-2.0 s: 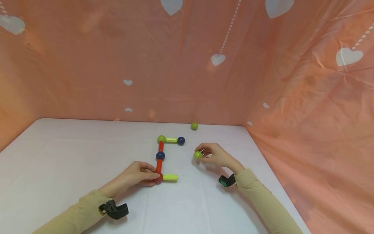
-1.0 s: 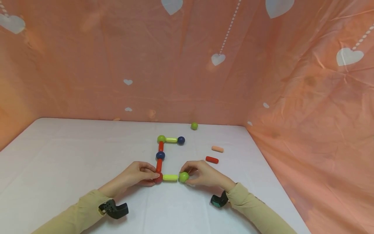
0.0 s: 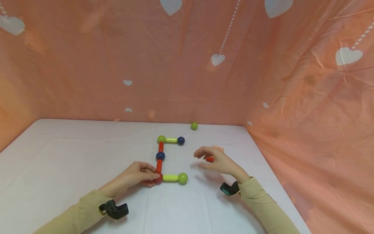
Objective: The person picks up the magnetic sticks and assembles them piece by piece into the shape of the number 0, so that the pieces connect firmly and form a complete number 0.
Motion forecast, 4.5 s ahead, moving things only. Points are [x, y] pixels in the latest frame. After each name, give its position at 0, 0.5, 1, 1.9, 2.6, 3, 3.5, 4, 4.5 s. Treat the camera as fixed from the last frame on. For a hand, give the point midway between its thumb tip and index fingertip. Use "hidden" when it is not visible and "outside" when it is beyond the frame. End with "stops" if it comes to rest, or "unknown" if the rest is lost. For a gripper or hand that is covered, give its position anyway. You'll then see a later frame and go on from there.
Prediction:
red magnetic stick: [211, 160] [212, 159] [211, 158] [182, 163] [182, 165] stops
right hand: [195, 162] [205, 159] [203, 159] [178, 159] [179, 162] [180, 162] stops

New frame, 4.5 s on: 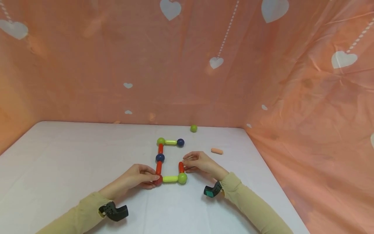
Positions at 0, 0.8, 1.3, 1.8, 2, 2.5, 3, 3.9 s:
green magnetic ball: [193, 129] [193, 129] [193, 128] [195, 132] [197, 130] [188, 148] [182, 154] [181, 155]
right hand: [182, 162] [195, 125] [192, 128] [192, 132] [193, 131] [184, 147] [178, 154] [176, 155]

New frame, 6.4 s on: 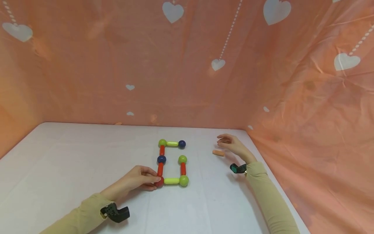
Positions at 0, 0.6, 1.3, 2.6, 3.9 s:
peach magnetic stick: [218, 153] [218, 152] [208, 146] [183, 151] [181, 150]
right hand: [216, 142] [213, 151] [203, 147] [181, 149] [180, 149]

